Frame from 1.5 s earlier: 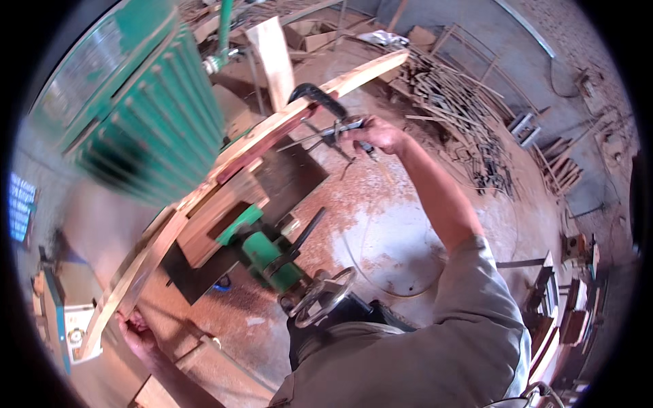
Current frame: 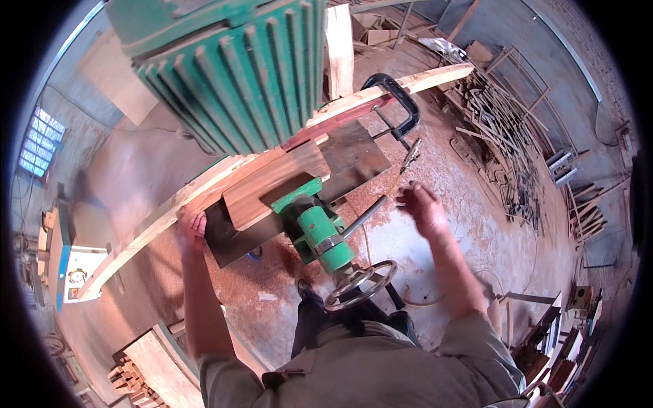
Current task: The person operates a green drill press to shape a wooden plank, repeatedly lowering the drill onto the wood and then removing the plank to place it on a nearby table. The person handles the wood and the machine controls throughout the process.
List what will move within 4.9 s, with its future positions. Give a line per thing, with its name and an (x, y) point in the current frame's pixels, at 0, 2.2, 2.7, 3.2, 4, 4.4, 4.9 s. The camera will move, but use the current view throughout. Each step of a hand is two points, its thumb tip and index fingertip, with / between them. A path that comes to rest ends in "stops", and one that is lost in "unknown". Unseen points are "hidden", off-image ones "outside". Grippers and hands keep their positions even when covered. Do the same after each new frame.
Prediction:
green feed lever with white grip: hidden hidden hidden hidden (526, 133) (504, 161) (535, 130)

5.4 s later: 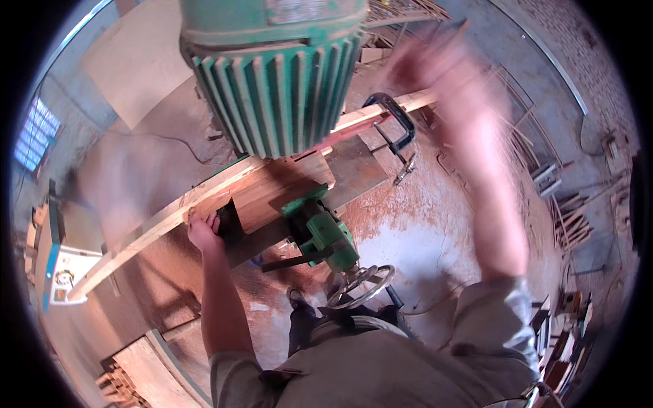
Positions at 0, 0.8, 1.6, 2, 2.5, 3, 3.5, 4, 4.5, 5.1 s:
short reddish wooden plank: (239, 184) (197, 203) (234, 359) (222, 384) outside outside stops
left hand: (196, 207)/(200, 206) (147, 235)/(151, 226) (186, 395)/(185, 385) outside/(218, 404) outside outside outside outside outside outside
right hand: (431, 94)/(409, 83) (456, 243)/(448, 244) (289, 379)/(271, 364) (264, 399)/(251, 391) (246, 359)/(249, 356) (229, 362)/(233, 358) (264, 367)/(269, 366) (265, 367)/(271, 363) (243, 380)/(241, 372) (202, 396)/(201, 397)

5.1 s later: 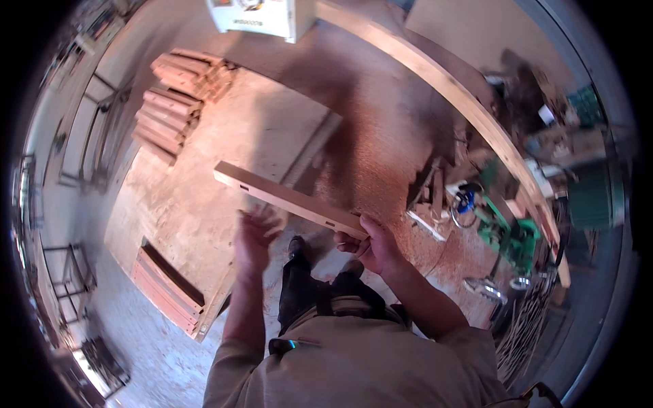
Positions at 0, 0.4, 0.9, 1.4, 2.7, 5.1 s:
short reddish wooden plank: (291, 200) (438, 229) (496, 160) (500, 159) (508, 177) (504, 175)
metal vise clamping lever: hidden hidden (526, 268) (526, 268) (522, 246) (503, 235)
left hand: (240, 213)/(262, 206) (375, 175)/(384, 175) (466, 115)/(469, 120) (478, 122)/(479, 125) (490, 148)/(484, 146) (490, 146)/(482, 145)
right hand: (363, 217)/(349, 215) (469, 256)/(463, 248) (541, 299)/(538, 296) (529, 304)/(525, 302) (523, 218)/(519, 221) unknown

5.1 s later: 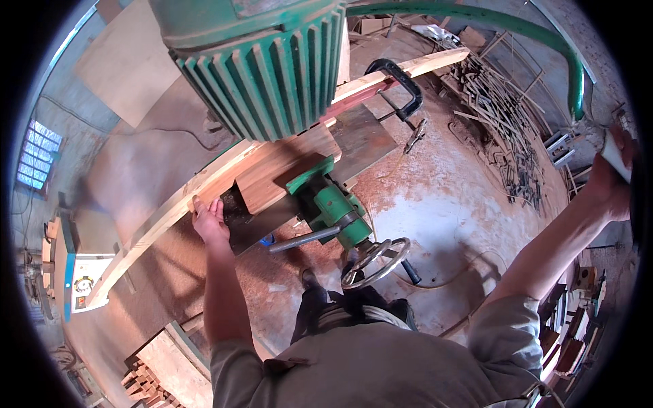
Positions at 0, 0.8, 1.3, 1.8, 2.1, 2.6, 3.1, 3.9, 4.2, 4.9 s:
short reddish wooden plank: (243, 167) (242, 165) (244, 161) (247, 164) (244, 164) (239, 171) (140, 251) (209, 202) (210, 189) (239, 167)
green feed lever with white grip: (553, 41) (513, 125) (516, 119) hidden hidden hidden hidden hidden hidden hidden
metal vise clamping lever: (302, 240) (302, 240) (302, 240) (302, 240) (301, 239) (378, 193) stops
left hand: (196, 197)/(200, 196) (194, 197)/(199, 196) (196, 196)/(200, 193) (202, 195)/(204, 192) (202, 197)/(204, 193) (193, 206)/(197, 202) (121, 255)/(108, 247) (160, 254)/(165, 243) (161, 230)/(166, 221) (191, 203)/(195, 198)

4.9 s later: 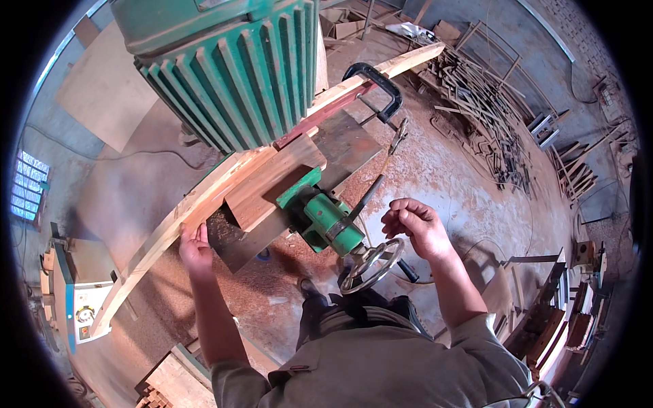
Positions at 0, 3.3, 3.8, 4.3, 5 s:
green feed lever with white grip: hidden hidden (527, 49) (506, 95) (477, 130)

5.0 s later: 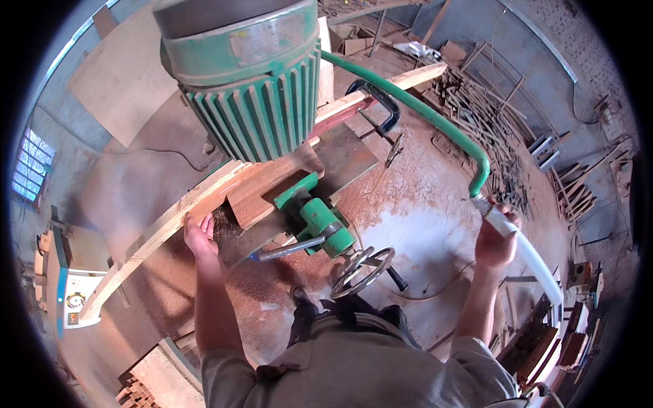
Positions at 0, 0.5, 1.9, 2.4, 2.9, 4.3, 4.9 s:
short reddish wooden plank: (233, 182) (235, 179) (197, 264) (243, 363) outside outside outside
green feed lever with white grip: (464, 142) outside outside hidden hidden hidden hidden
left hand: (189, 214)/(192, 211) (192, 211)/(196, 206) (160, 331)/(158, 320) (204, 407)/(198, 397) outside outside outside

